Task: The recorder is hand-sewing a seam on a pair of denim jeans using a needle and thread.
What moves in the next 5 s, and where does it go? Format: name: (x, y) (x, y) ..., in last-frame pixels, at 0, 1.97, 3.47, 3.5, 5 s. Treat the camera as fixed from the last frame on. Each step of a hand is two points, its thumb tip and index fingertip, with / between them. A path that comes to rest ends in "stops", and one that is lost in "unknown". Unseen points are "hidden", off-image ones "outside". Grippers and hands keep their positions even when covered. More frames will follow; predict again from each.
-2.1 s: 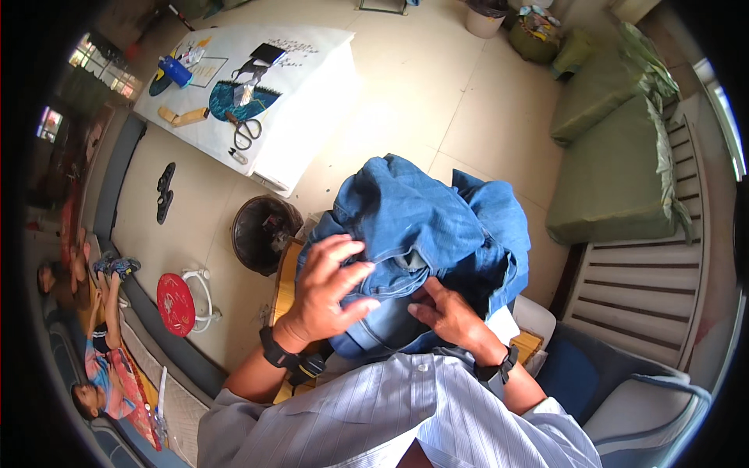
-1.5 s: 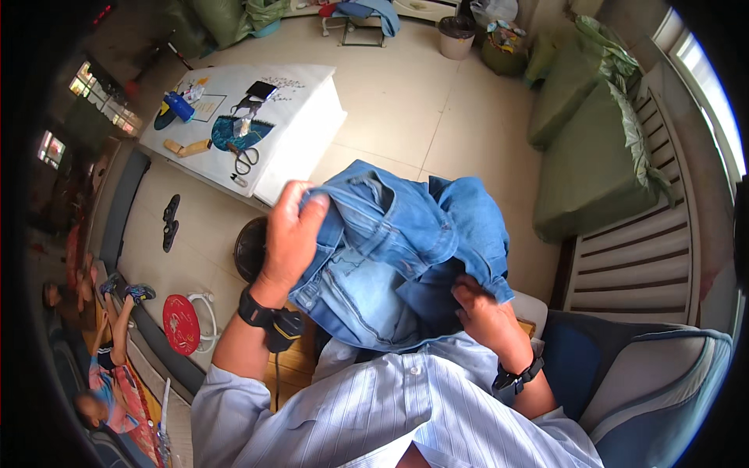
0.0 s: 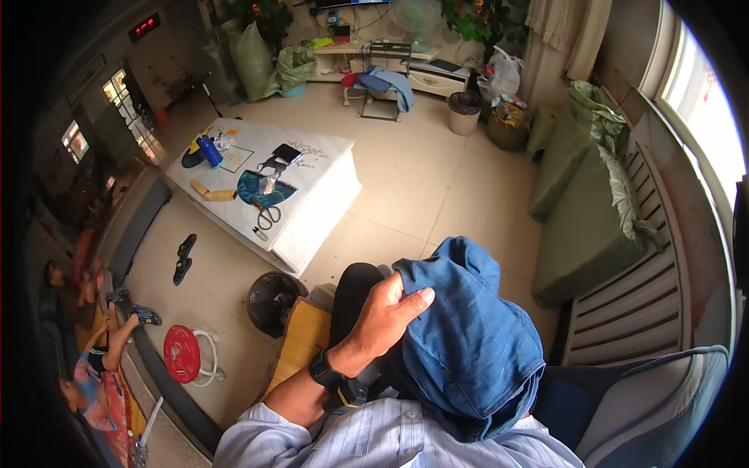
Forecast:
blue denim jeans: (468, 339) (464, 314) (442, 325) (442, 323) (428, 301)
left hand: (427, 294)/(432, 281) (403, 342)/(394, 342) (452, 390)/(450, 380) (454, 401)/(448, 391) (434, 344)/(440, 326)
right hand: (438, 256)/(439, 245) (439, 274)/(438, 267) (413, 324)/(409, 318) (413, 324)/(409, 319) (403, 273)/(405, 270)

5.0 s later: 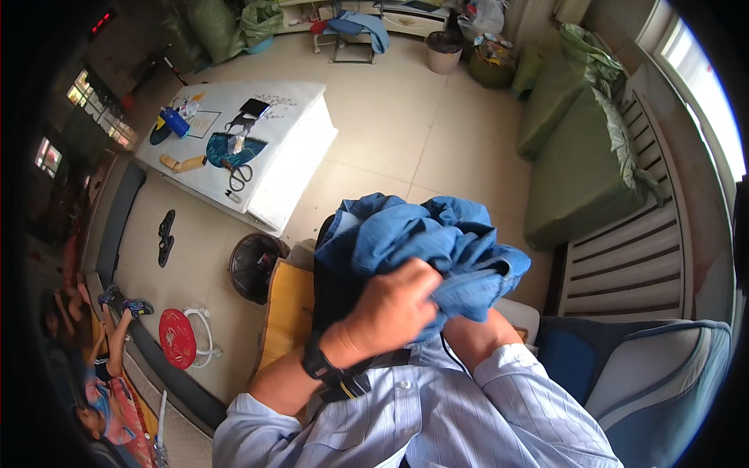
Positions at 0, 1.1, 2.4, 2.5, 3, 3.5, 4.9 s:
blue denim jeans: (419, 252) (417, 230) (398, 243) (408, 244) (399, 237) (397, 230) (467, 160)
left hand: (430, 302)/(435, 281) (253, 244)/(261, 237) (248, 219)/(251, 212) (296, 244)/(295, 234) (306, 232)/(315, 215) (312, 197)/(327, 176) (358, 212)/(368, 205)
right hand: (389, 221)/(391, 217) (622, 153)/(612, 138) (552, 190)/(543, 182) (544, 203)/(538, 198) (418, 305)/(412, 298) (438, 213)/(437, 204) (532, 107)/(520, 94)

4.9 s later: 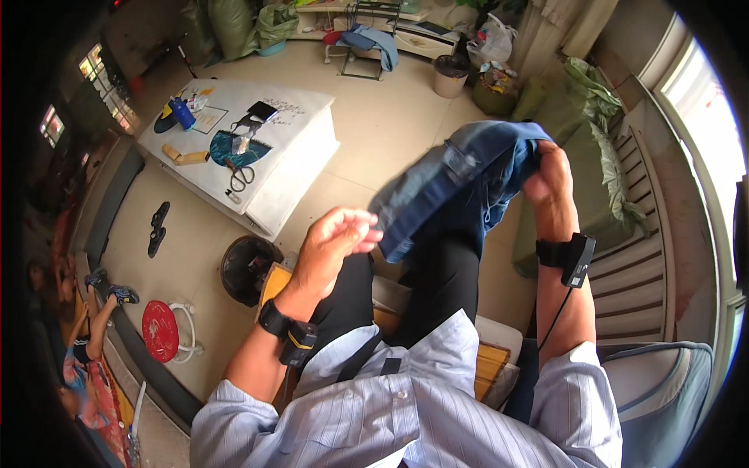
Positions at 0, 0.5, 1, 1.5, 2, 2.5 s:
blue denim jeans: (466, 185) (497, 181) (448, 245) (431, 246) (440, 242) (434, 238)
left hand: (362, 224)/(371, 219) (406, 250)/(412, 247) (426, 264)/(431, 242) (403, 253)/(402, 217) (369, 294)/(380, 284) (393, 250)/(401, 236)
right hand: (532, 139)/(522, 126) (537, 141)/(525, 127) (434, 331)/(435, 307) (496, 269)/(482, 274) (517, 191)/(512, 177) (416, 268)/(405, 255)

